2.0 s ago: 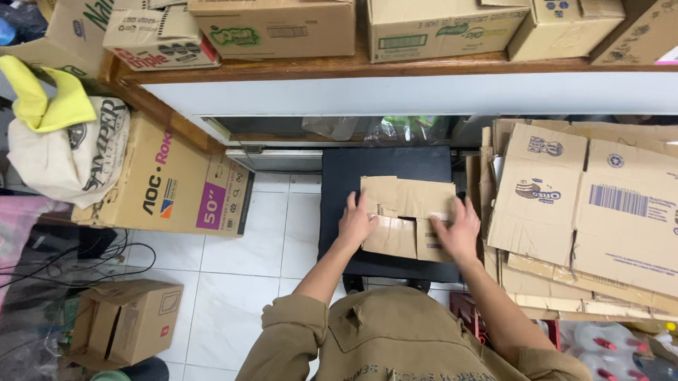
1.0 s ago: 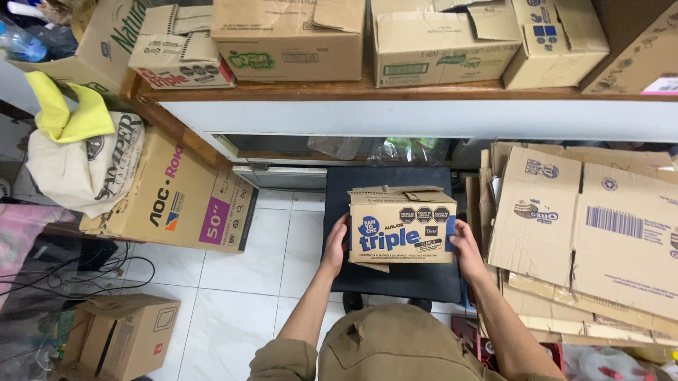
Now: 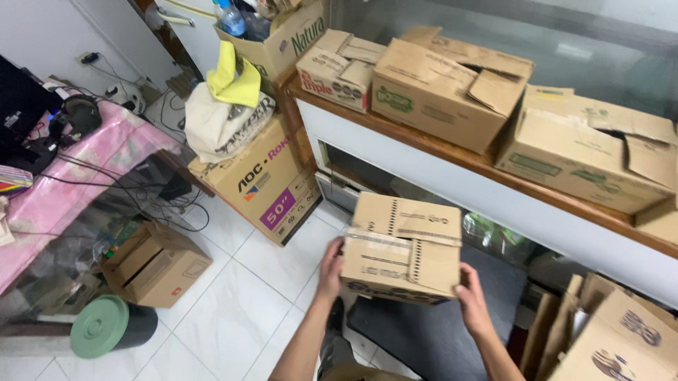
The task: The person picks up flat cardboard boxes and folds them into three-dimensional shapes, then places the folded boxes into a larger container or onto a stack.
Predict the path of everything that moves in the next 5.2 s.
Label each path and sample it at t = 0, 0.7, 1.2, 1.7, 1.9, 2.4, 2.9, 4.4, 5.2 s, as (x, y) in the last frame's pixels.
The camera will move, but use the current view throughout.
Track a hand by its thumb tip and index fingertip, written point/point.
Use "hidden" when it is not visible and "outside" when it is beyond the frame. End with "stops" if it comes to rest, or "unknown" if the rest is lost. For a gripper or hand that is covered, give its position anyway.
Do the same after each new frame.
cardboard box with blue Triple logo: (403, 249) (321, 28) (338, 26) (334, 47) stops
brown Oreo cardboard box: (625, 344) (625, 344) (625, 344) (625, 344) (625, 344) outside outside (462, 292) (474, 294)
left hand: (342, 256)/(346, 237) (290, 33)/(287, 25) (305, 35)/(299, 26) (373, 163)/(378, 154) (457, 255)/(462, 249) (552, 357)/(539, 329) (576, 342)/(561, 325) (391, 263)/(396, 223) (439, 321)/(439, 282)
right hand: (456, 287)/(455, 264) (355, 55)/(370, 27) (368, 64)/(396, 41) (460, 268)/(466, 267) outside outside outside (522, 343)/(532, 324) (524, 340)/(532, 323)

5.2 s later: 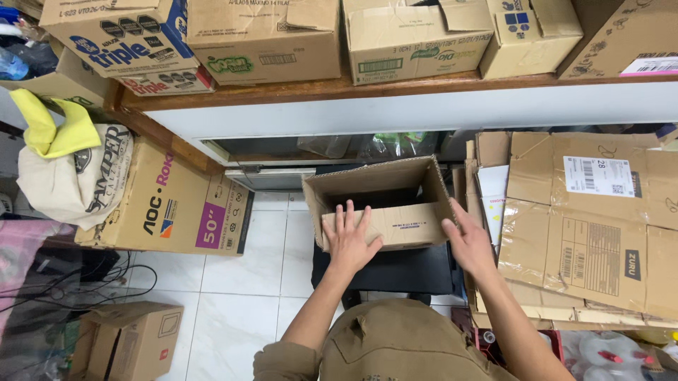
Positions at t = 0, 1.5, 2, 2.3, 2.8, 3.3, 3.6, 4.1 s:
brown Oreo cardboard box: (379, 206) (378, 210) (382, 206) (378, 204) (388, 204) (398, 213) (395, 210) (387, 205)
left hand: (382, 241)/(368, 209) (352, 238)/(347, 222) (320, 239)/(322, 229) (321, 228)/(318, 213) (347, 213)/(351, 195) (347, 224)/(322, 205) (329, 224)/(326, 204) (319, 217)/(322, 208)
right hand: (445, 217)/(448, 199) (405, 219)/(399, 212) (341, 254)/(341, 213) (342, 251)/(341, 217) (346, 248)/(337, 216) (423, 197)/(445, 177) (467, 197)/(458, 203) (448, 217)/(443, 201)

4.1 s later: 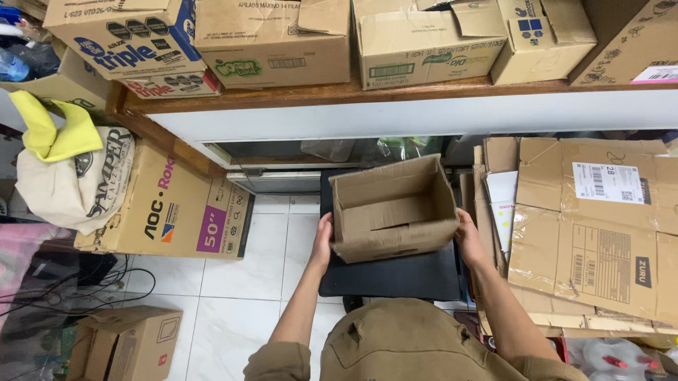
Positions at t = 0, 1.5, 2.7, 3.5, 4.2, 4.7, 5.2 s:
brown Oreo cardboard box: (394, 210) (391, 218) (382, 225) (390, 219) (377, 223) (320, 66) outside
left hand: (328, 223)/(330, 214) (352, 239)/(341, 192) (337, 237)/(330, 226) (357, 233)/(323, 213) (349, 252)/(325, 239) (248, 115)/(211, 99) (213, 2)/outside
right hand: (458, 223)/(452, 206) (418, 198)/(406, 168) (357, 268)/(354, 251) (385, 232)/(396, 212) unknown

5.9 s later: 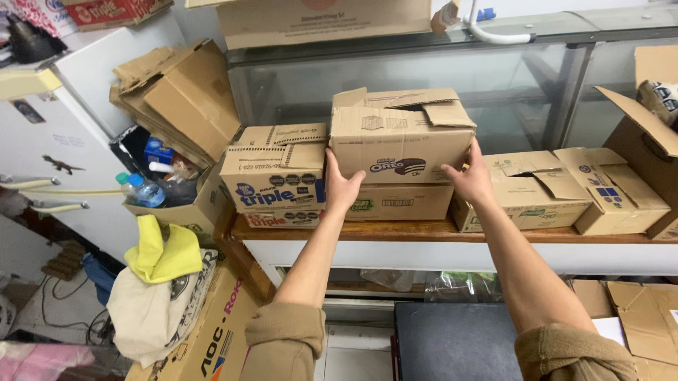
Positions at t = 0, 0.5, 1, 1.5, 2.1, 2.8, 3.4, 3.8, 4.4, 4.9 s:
brown Oreo cardboard box: (400, 138) (392, 158) stops
brown Zuru cardboard box with white label: (644, 328) (644, 328) (644, 328) outside outside outside outside outside outside outside
left hand: (363, 174)/(328, 149) (355, 180)/(317, 157) (435, 290)/(418, 260) outside/(588, 369) outside/(612, 368) (620, 372)/(617, 358) outside/(507, 378) outside (461, 344)/(458, 325) outside
right hand: (440, 168)/(473, 134) (447, 179)/(494, 145) (586, 347)/(604, 331) outside outside outside outside/(595, 372) outside/(557, 377) outside outside

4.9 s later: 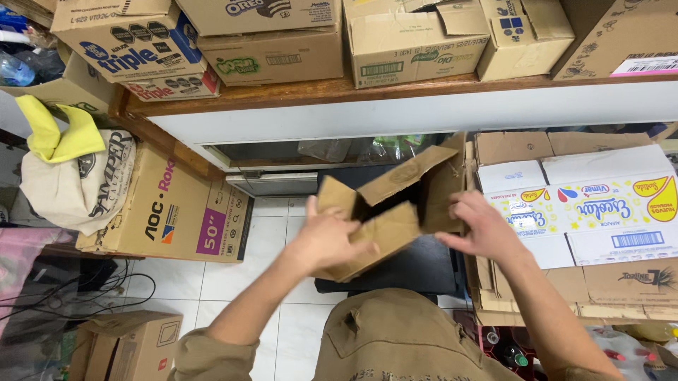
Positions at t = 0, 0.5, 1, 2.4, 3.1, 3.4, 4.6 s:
brown Zuru cardboard box with white label: (390, 215) (389, 203) (383, 194) (381, 203) (386, 203) (394, 202) (408, 206)
left hand: (380, 247)/(356, 228) (376, 238)/(376, 182) (346, 160)/(331, 146) (349, 182)/(344, 183) (342, 267)/(335, 230) (377, 230)/(363, 210) (373, 211)/(369, 169)
right hand: (436, 234)/(454, 220) (460, 214)/(453, 193) (450, 218)/(443, 189) (370, 249)/(358, 217) (383, 250)/(379, 210) (391, 250)/(394, 218) (429, 187)/(439, 181)

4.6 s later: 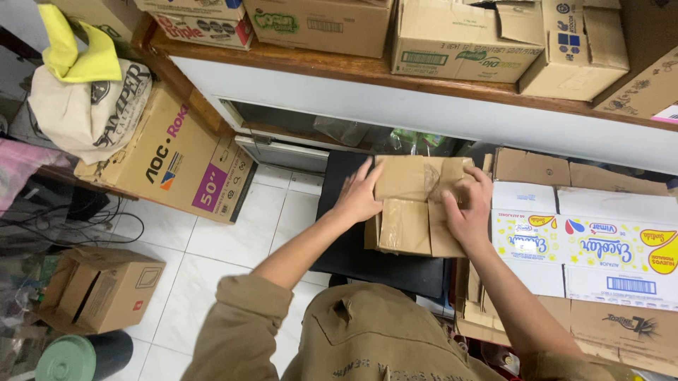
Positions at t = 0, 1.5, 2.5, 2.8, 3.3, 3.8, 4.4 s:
brown Zuru cardboard box with white label: (422, 206) (412, 191) (401, 198) (396, 199) (397, 199) (399, 206) (394, 202)
left hand: (382, 204)/(387, 161) (357, 211)/(358, 194) (373, 228)/(375, 198) (369, 226)/(365, 200) (406, 207)/(415, 167) (378, 190)/(383, 165) (344, 209)/(345, 184)
right hand: (444, 192)/(456, 188) (453, 224)/(447, 204) (454, 221)/(453, 205) (446, 228)/(446, 212) (441, 234)/(447, 199) (423, 209)/(418, 200) (379, 229)/(372, 207)

